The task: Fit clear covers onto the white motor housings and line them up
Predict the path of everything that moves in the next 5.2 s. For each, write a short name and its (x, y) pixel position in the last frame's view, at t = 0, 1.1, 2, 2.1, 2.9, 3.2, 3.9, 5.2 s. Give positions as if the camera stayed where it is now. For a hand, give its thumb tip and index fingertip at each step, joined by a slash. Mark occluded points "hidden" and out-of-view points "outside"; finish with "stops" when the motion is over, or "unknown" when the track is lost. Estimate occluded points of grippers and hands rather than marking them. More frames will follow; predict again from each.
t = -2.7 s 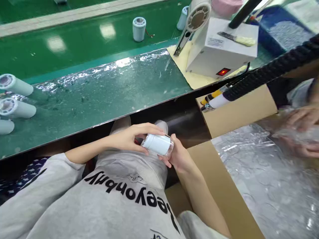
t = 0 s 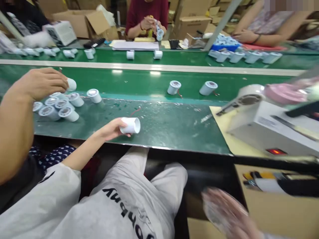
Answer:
white motor housing: (130, 125) (184, 182) (191, 190) (192, 191) (191, 193) (192, 195) (248, 198) (245, 206)
clear plastic cover: hidden (186, 188) (186, 192) (187, 193) (186, 195) (186, 198) (224, 193) (228, 213)
left hand: (128, 123)/(129, 122) (173, 194)/(185, 177) (171, 198)/(196, 182) (172, 198)/(197, 183) (172, 201)/(196, 187) (170, 200)/(196, 187) (225, 190)/(237, 177) (195, 189)/(210, 208)

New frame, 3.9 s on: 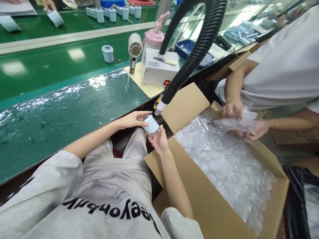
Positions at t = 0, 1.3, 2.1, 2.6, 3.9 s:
white motor housing: (151, 124) (140, 133) (142, 146) (138, 146) (137, 150)
clear plastic cover: (154, 129) (157, 139) (146, 147) (141, 147) (139, 151)
left hand: (149, 128)/(155, 114) (134, 142)/(145, 146) (133, 160)/(148, 135) (133, 154)/(140, 136) (127, 164)/(135, 137)
right hand: (159, 120)/(149, 126) (158, 124)/(151, 138) (146, 131)/(141, 147) (147, 155)/(142, 136) (137, 158)/(138, 142)

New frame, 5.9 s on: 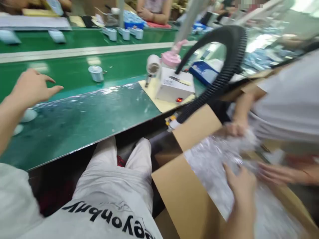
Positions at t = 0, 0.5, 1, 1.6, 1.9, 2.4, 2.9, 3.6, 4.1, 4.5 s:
white motor housing: (16, 129) outside (83, 129) (127, 153) (131, 157) (131, 158) (131, 161) (133, 164) (133, 164) (132, 159)
clear plastic cover: hidden hidden (157, 154) (138, 157) (137, 158) (137, 159) (137, 163) (138, 165) (138, 166) (135, 160)
left hand: (70, 80)/(53, 84) (25, 119)/(2, 123) (90, 118)/(100, 125) (132, 161)/(133, 148) (129, 170)/(137, 150) (127, 173)/(138, 147) (126, 177)/(139, 152) (126, 178)/(139, 154) (125, 178)/(138, 157) (128, 172)/(137, 149)

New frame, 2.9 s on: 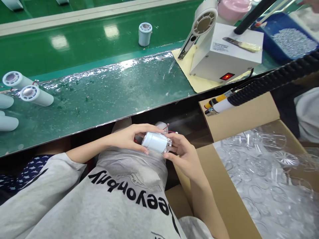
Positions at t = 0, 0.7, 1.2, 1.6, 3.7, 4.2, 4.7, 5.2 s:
white motor housing: (156, 142) (156, 145) (157, 145) (157, 140) (123, 36) stops
clear plastic cover: (162, 144) (163, 147) (163, 147) (160, 141) (123, 38) stops
white motor housing: (37, 96) (37, 96) (37, 96) (37, 96) (85, 123) (149, 133) (152, 136) (155, 141)
left hand: (151, 156)/(167, 134) (151, 157)/(167, 136) (150, 157)/(165, 139) (153, 152)/(164, 130) (78, 109)/(91, 115) (154, 144)/(157, 129) (152, 148)/(160, 128) (151, 155)/(165, 129)
right hand: (162, 152)/(164, 137) (169, 137)/(161, 143) (168, 130)/(155, 154) (164, 150)/(164, 140) unknown

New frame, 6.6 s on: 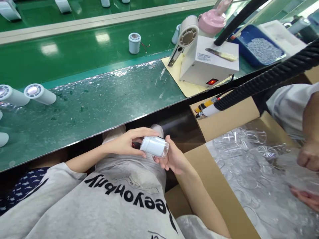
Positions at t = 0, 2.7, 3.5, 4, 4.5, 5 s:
white motor housing: (154, 146) (116, 47) stops
clear plastic cover: (159, 147) (115, 51) stops
white motor housing: (40, 94) (93, 112) (142, 143) (142, 142) (144, 144) (151, 146)
clear plastic cover: hidden hidden (166, 141) (162, 141) (160, 142) (160, 146)
left hand: (148, 159)/(160, 137) (96, 102)/(105, 108) (148, 132)/(147, 139) (149, 141)/(146, 136) (150, 142)/(152, 141) (151, 158)/(158, 137)

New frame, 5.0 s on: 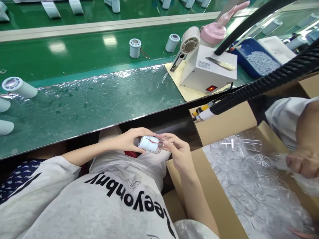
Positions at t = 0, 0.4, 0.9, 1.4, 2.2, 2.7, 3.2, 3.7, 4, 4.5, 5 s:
white motor housing: (149, 143) (150, 142) (151, 147) (152, 149) (152, 149) (151, 147) (151, 154) (151, 154) (151, 153) (150, 154) (148, 155)
clear plastic cover: (158, 145) (160, 146) (159, 149) (158, 150) (158, 151) (156, 149) (155, 155) (155, 155) (155, 154) (153, 155) (152, 157)
left hand: (148, 155)/(156, 137) (149, 153)/(157, 132) (147, 160)/(161, 139) (147, 162)/(162, 140) (147, 161)/(159, 141) (147, 160)/(158, 136) (142, 168)/(161, 142) (142, 169)/(160, 142) (142, 169)/(160, 140) (140, 168)/(159, 142) (137, 170)/(157, 142)
right hand: (162, 141)/(162, 147) (153, 154)/(155, 142) (157, 157)/(159, 142) (162, 149)/(159, 143) (164, 138)/(150, 152) (152, 157)/(156, 141) (159, 159)/(154, 160) (159, 157)/(155, 156) (158, 158)/(156, 154) (154, 161)/(155, 154) (151, 168)/(155, 147)

